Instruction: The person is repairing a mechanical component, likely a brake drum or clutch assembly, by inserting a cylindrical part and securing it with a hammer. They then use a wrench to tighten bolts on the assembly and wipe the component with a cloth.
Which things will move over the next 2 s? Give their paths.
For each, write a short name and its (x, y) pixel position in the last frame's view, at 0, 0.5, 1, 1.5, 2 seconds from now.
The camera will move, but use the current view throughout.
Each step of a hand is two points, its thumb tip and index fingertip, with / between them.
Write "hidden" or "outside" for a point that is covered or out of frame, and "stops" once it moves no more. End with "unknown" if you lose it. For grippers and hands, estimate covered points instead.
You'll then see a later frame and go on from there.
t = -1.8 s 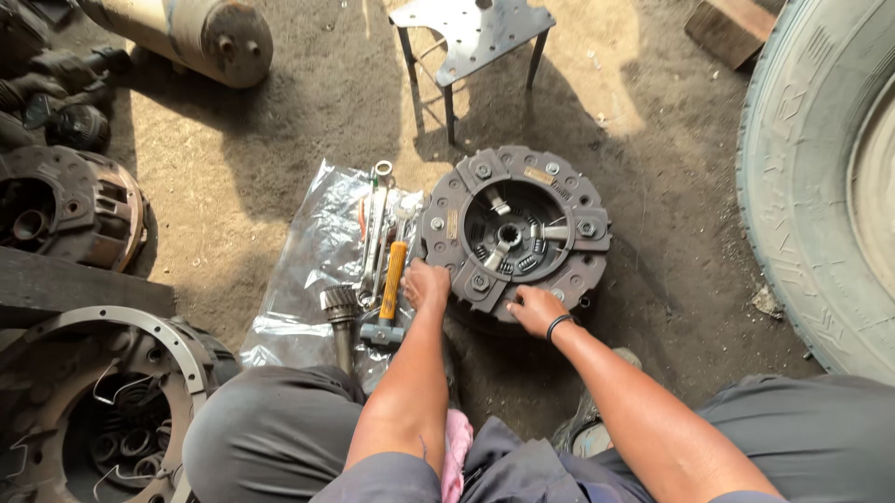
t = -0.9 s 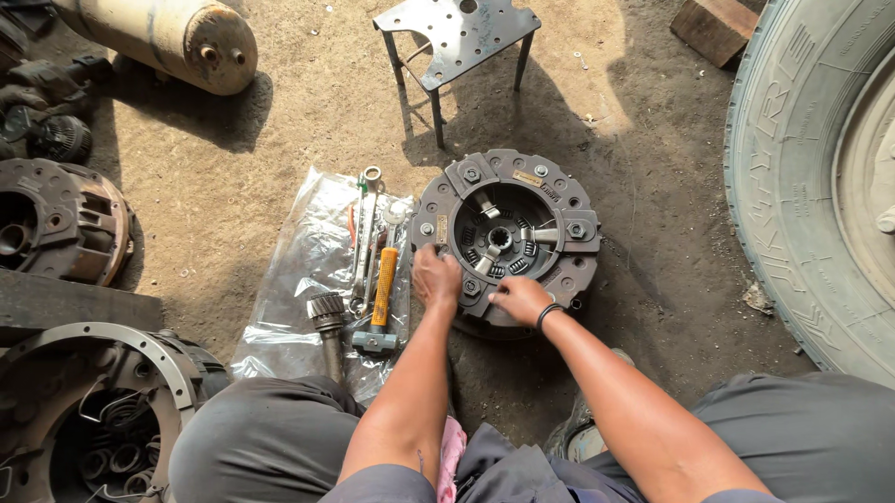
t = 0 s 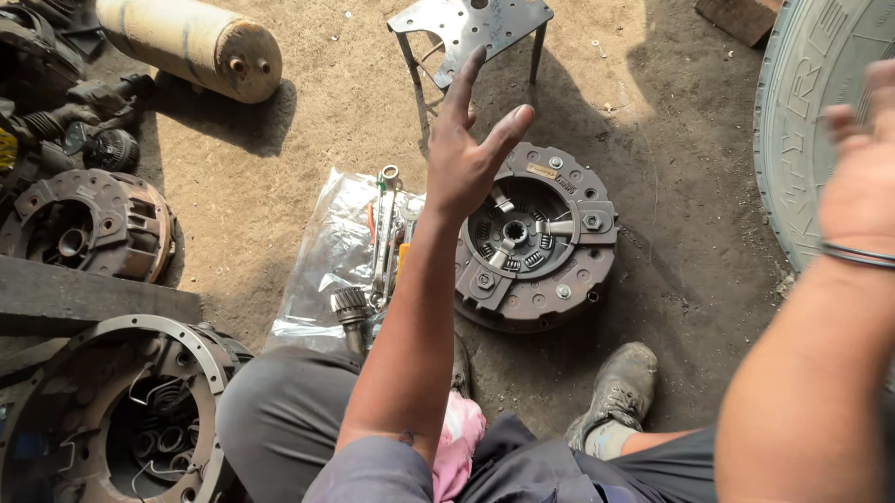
pink cloth rag: (457, 440) (457, 440) (457, 440) (457, 440) outside
left hand: (528, 117)/(477, 48) (494, 222)/(463, 191) (500, 313)/(481, 277) (499, 310)/(482, 274) (447, 222)/(432, 213)
right hand: (892, 82)/(886, 67) (613, 234)/(623, 245) (562, 296)/(573, 302) (558, 294)/(569, 293) outside/(413, 473)

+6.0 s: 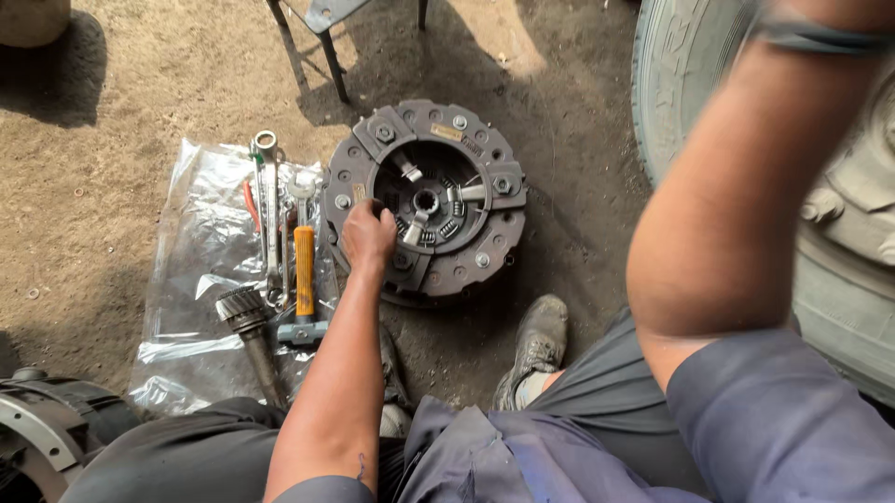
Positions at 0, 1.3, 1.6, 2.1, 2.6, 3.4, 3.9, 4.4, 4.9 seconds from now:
pink cloth rag: hidden (494, 114) (467, 88) (618, 59) (615, 12) (486, 156) (471, 198) (479, 246) (496, 184)
left hand: (384, 208)/(378, 203) (463, 149)/(475, 148) (445, 141)/(460, 130) (391, 205)/(377, 207) (374, 202)/(365, 207) (451, 159)/(488, 160) (428, 155)/(448, 165) (477, 254)/(465, 231) (513, 220)/(477, 168)
right hand: (469, 25)/outside (526, 134)/(478, 137) (508, 91)/(483, 88) (513, 123)/(508, 128) (613, 29)/outside (488, 133)/(474, 122) (478, 200)/(461, 169) (467, 200)/(458, 207) (491, 155)/(470, 157)

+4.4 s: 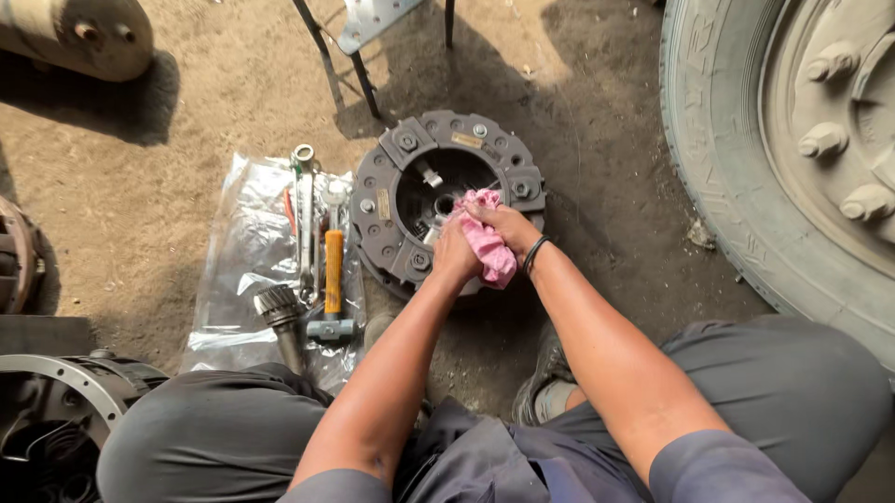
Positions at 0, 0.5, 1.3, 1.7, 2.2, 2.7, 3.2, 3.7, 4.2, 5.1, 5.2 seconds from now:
pink cloth rag: (488, 240) (499, 178) (417, 182) (463, 150) (411, 167) (339, 472) (410, 409) stops
left hand: (488, 249)/(476, 227) (518, 213)/(483, 163) (417, 175)/(414, 174) (453, 149)/(447, 158) (306, 184)/(316, 192) outside (297, 272)/(267, 238) (452, 265)/(449, 250) (456, 251)/(455, 256) (459, 254)/(447, 250) (456, 259)/(446, 255)
right hand: (478, 197)/(470, 204) (498, 151)/(478, 153) (474, 202)/(466, 187) (502, 153)/(491, 149) (486, 130)/(454, 115) (400, 383)/(403, 383) (471, 262)/(481, 245) (489, 245)/(496, 232) (490, 246)/(491, 243) (470, 249)/(491, 240) (470, 249)/(491, 239)

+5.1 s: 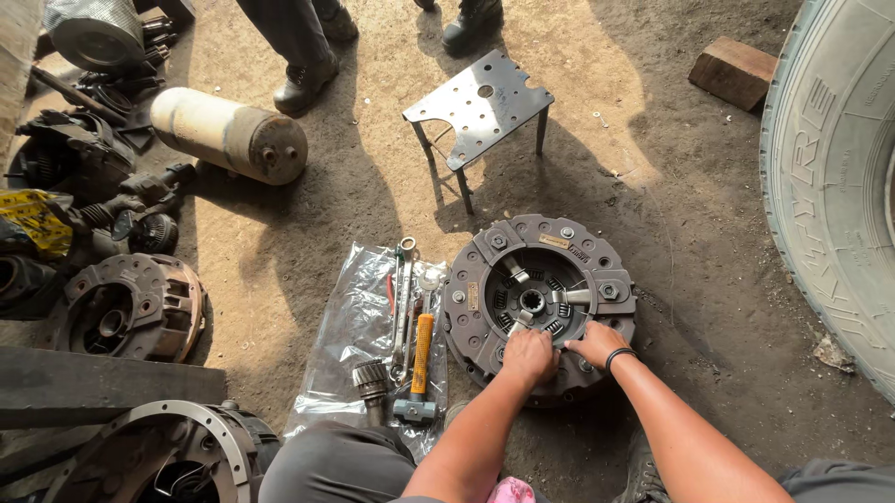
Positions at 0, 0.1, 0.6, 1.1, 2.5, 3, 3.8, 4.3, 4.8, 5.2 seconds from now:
left hand: (557, 353)/(545, 346) (554, 357)/(543, 351) (553, 362)/(541, 354) (541, 345)/(537, 334) (544, 363)/(531, 307) (544, 357)/(530, 310) (543, 361)/(536, 311) (543, 350)/(540, 339) (535, 352)/(533, 339) (532, 356)/(535, 345)
right hand: (567, 345)/(588, 338) (567, 346)/(589, 337) (567, 348)/(587, 340) (568, 349)/(588, 342) (573, 350)/(588, 341) (573, 358)/(589, 339) (574, 360)/(590, 341) (565, 350)/(578, 336) (565, 340)/(570, 332) (565, 333)/(566, 331)

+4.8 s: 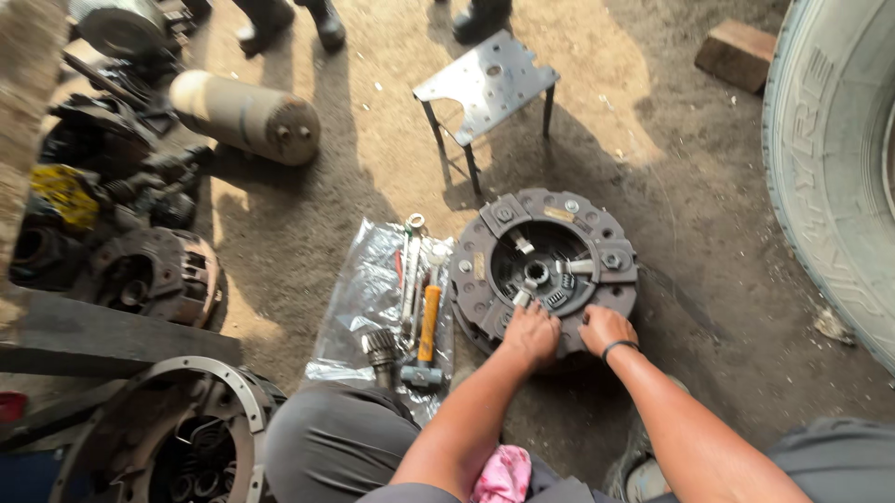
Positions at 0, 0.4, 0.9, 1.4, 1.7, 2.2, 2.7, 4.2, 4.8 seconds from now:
left hand: (550, 337)/(548, 325) (547, 342)/(551, 332) (543, 339)/(539, 336) (553, 337)/(549, 332) (559, 333)/(555, 327) (558, 237)/(522, 208) (529, 274)/(489, 248) (559, 168)/(533, 138) (549, 146)/(483, 120)
right hand: (581, 326)/(586, 319) (581, 321)/(583, 318) (568, 324)/(576, 318) (580, 327)/(590, 324) (584, 325)/(594, 322) (580, 258)/(614, 224) (591, 290)/(620, 257) (560, 212)/(593, 174) (615, 132)/(685, 72)

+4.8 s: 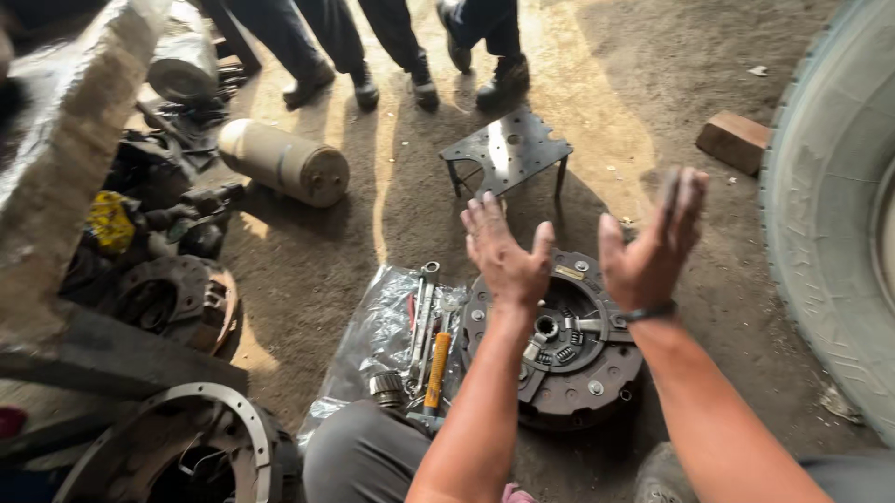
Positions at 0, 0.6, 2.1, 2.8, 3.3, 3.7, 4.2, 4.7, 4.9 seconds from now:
left hand: (546, 229)/(484, 199) (529, 319)/(474, 289) (532, 332)/(489, 305) (523, 341)/(490, 308) (503, 297)/(493, 297) (447, 246)/(517, 222) (440, 239)/(521, 207) (434, 246)/(507, 213) (423, 245)/(498, 208)
right hand: (608, 222)/(673, 178) (607, 338)/(644, 305) (610, 357)/(641, 334) (599, 350)/(629, 330) (585, 338)/(615, 320) (599, 281)/(644, 226) (515, 354)/(495, 292) (573, 313)/(571, 203) (609, 368)/(634, 223)

